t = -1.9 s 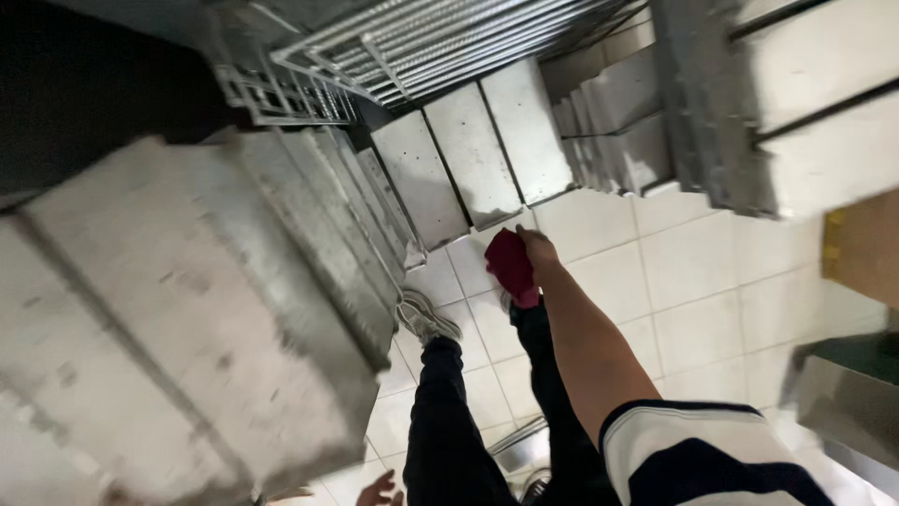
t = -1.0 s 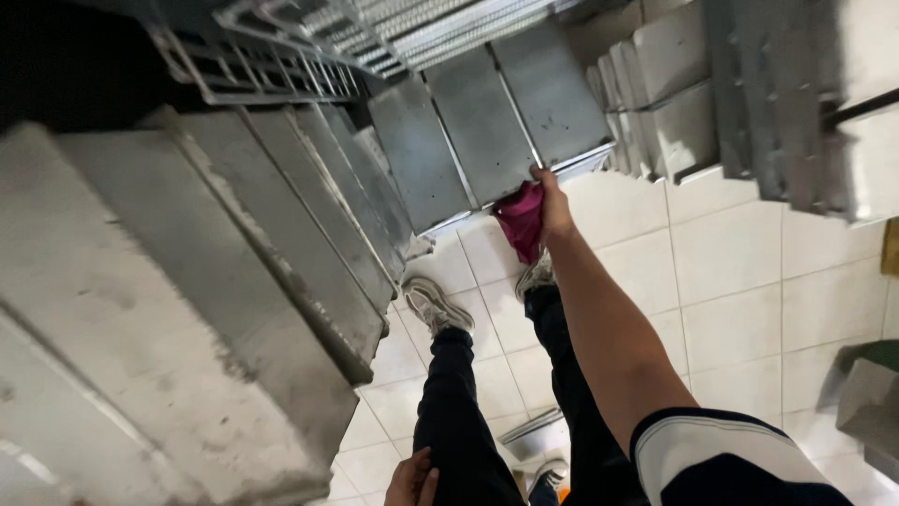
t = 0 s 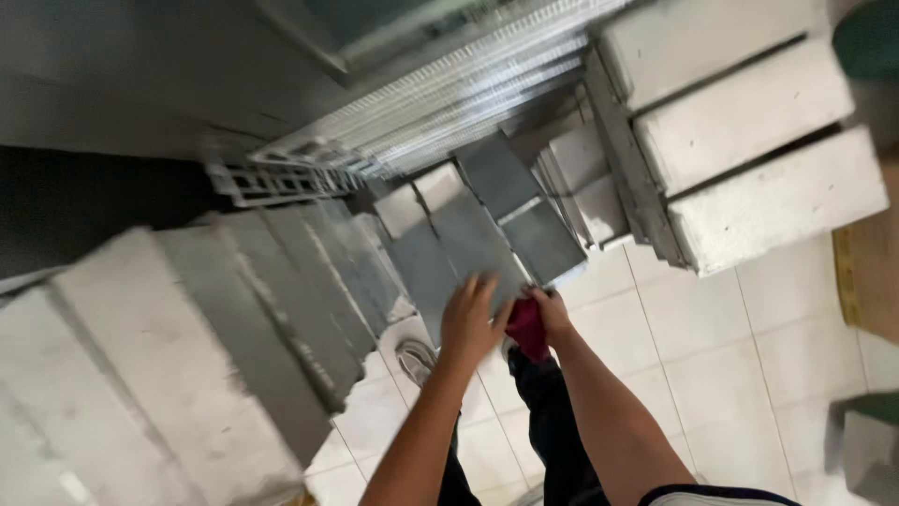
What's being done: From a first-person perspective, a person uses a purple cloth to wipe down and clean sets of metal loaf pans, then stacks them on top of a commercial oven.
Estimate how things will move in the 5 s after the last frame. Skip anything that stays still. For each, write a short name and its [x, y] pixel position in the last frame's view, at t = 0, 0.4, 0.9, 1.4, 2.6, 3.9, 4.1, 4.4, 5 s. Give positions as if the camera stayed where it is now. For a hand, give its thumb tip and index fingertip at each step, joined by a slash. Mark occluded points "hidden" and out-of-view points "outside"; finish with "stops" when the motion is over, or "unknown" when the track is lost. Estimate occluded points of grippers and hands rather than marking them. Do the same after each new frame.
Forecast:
purple cloth: [527, 327] [530, 350] [560, 421] [629, 482] outside [478, 505] [487, 475] outside outside
set of three joined metal loaf pans: [475, 242] [490, 245] [511, 298] [501, 333] [3, 463] [47, 428] stops
left hand: [508, 310]/[498, 285] [541, 254]/[523, 229] [609, 347]/[587, 350] outside outside outside outside outside outside
right hand: [517, 292]/[525, 294] [519, 312]/[532, 313] [563, 378]/[573, 366] [637, 402]/[631, 375] outside [533, 474]/[486, 429] [540, 425]/[498, 426] outside/[480, 477] outside

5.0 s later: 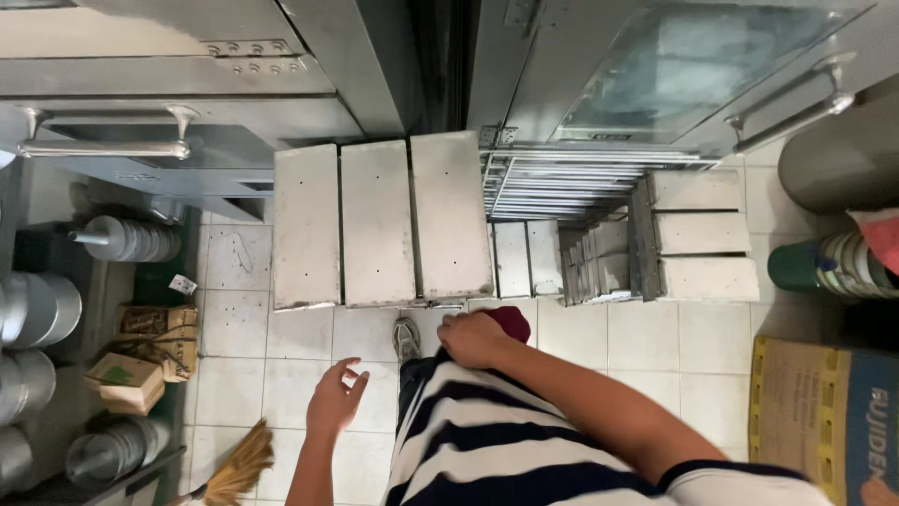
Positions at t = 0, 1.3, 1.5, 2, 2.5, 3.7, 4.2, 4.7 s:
purple cloth: [511, 323] [495, 249] [427, 242] [426, 210] [427, 203] [428, 241] [411, 241] [367, 242]
left hand: [365, 381]/[360, 369] [408, 288]/[410, 261] [385, 264]/[384, 191] [389, 197]/[392, 180] [335, 164]/[345, 155] [358, 243]/[351, 222] [343, 314]/[337, 285] [342, 307]/[342, 291]
right hand: [445, 356]/[451, 359] [484, 248]/[488, 236] [415, 251]/[409, 221] [438, 211]/[435, 187] [476, 204]/[465, 191] [463, 245]/[477, 201] [406, 273]/[394, 258] [343, 275]/[317, 264]

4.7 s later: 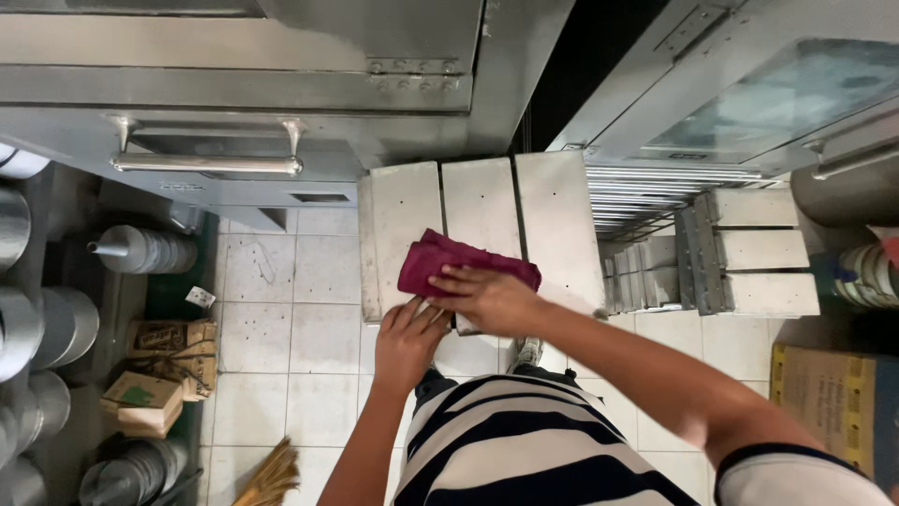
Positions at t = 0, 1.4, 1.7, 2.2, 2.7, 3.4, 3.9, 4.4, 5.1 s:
purple cloth: [464, 264] [555, 193] [496, 257] [452, 265] [555, 239] [448, 279] stops
left hand: [450, 332]/[454, 317] [443, 333]/[445, 329] [445, 337]/[444, 330] [443, 338]/[433, 327] [439, 331]/[435, 326] [421, 357]/[348, 298] [397, 367]/[354, 332] [400, 364]/[374, 339] [376, 351]/[361, 333]
right hand: [462, 302]/[437, 290] [533, 218]/[539, 182] [505, 302]/[493, 280] [467, 296]/[443, 276] [563, 261]/[549, 238] [512, 310]/[501, 286] [561, 374]/[551, 381] [536, 382]/[526, 379] [518, 357]/[514, 363]

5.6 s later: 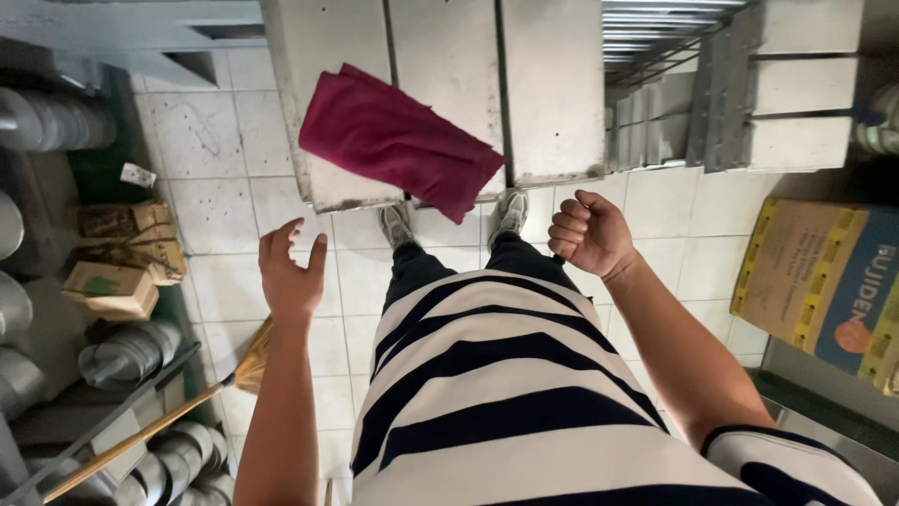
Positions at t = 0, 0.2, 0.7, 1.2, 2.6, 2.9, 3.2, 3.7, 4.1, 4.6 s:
purple cloth: [400, 141] [400, 141] [400, 141] [400, 141] [573, 19] [484, 73] outside [657, 40] [589, 98] [572, 17]
set of three joined metal loaf pans: [447, 76] [447, 76] [447, 76] [447, 76] [447, 76] [447, 76] [447, 76] [447, 76] [430, 72] [428, 74]
left hand: [323, 245]/[302, 228] [330, 250]/[309, 234] [336, 260]/[318, 245] [338, 254]/[317, 237] [319, 212]/[321, 217] [329, 212]/[327, 216] [331, 210]/[331, 215] [429, 223]/[426, 199] [545, 184]/[550, 179] [551, 184]/[551, 189]
right hand: [580, 201]/[590, 226] [588, 199]/[596, 228] [529, 259]/[523, 249] [512, 237]/[512, 238] [516, 71]/[540, 18] [476, 137]/[473, 85] [524, 35]/outside [693, 91]/[702, 43] [635, 96]/[633, 55] [601, 17]/outside

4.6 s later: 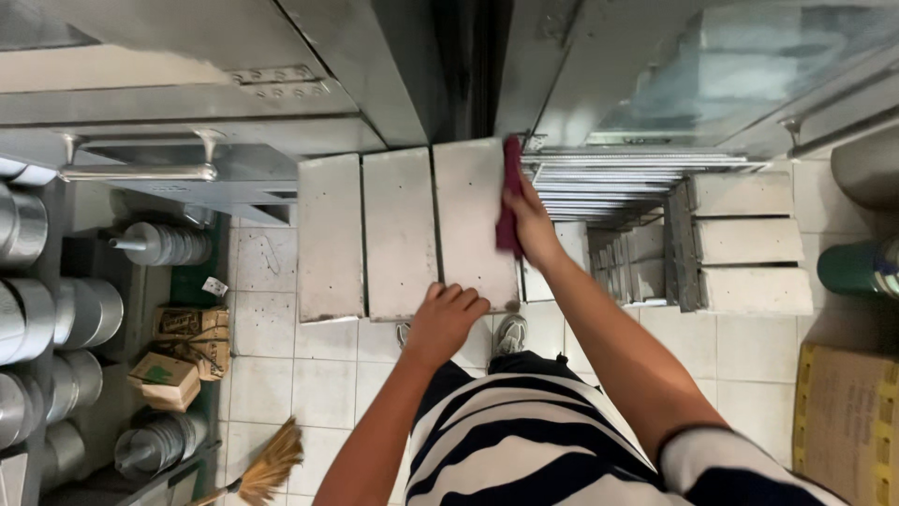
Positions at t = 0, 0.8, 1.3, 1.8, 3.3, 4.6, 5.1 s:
purple cloth: [508, 197] [521, 198] [514, 199] [526, 157] [254, 229] [501, 209] [526, 205]
set of three joined metal loaf pans: [402, 232] [399, 240] [397, 241] [390, 226] [408, 235] [395, 238] [376, 223]
left hand: [481, 314]/[481, 318] [472, 349]/[443, 351] [389, 324]/[356, 332] [393, 318]/[366, 304] [292, 288]/[262, 223] [294, 290]/[243, 213] [264, 245]/[207, 183]
right hand: [503, 204]/[514, 178] [509, 175]/[510, 163] [482, 198]/[499, 166] [487, 227]/[519, 137] [194, 306]/[177, 272] [483, 235]/[473, 204] [525, 224]/[535, 198]

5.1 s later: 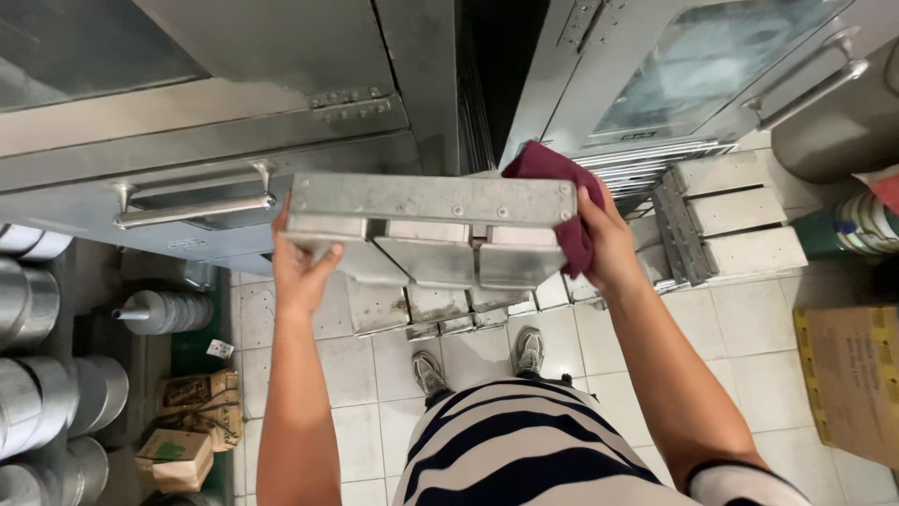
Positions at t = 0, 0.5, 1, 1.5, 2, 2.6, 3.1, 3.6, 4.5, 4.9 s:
purple cloth: [565, 194] [517, 309] [467, 292] [390, 196] [397, 226] [420, 286] [435, 323] [414, 305] [402, 271] [325, 222]
set of three joined metal loaf pans: [428, 232] [403, 238] [390, 246] [393, 244] [378, 255] [337, 276] [336, 275] [342, 278] [336, 291] [322, 301]
left hand: [354, 251]/[294, 202] [313, 197]/[278, 145] [341, 229]/[302, 198] [403, 263]/[333, 227] [373, 282]/[309, 244] [347, 295]/[282, 253] [348, 294]/[285, 252] [340, 294]/[279, 256] [329, 314]/[269, 270] [322, 316]/[262, 272]
right hand: [584, 199]/[583, 179] [529, 306]/[521, 273] [465, 286]/[441, 266] [401, 191]/[386, 170] [393, 205]/[385, 193] [423, 276]/[421, 268] [444, 322]/[433, 301] [420, 310]/[411, 282] [398, 266]/[396, 242] [326, 224]/[318, 193]

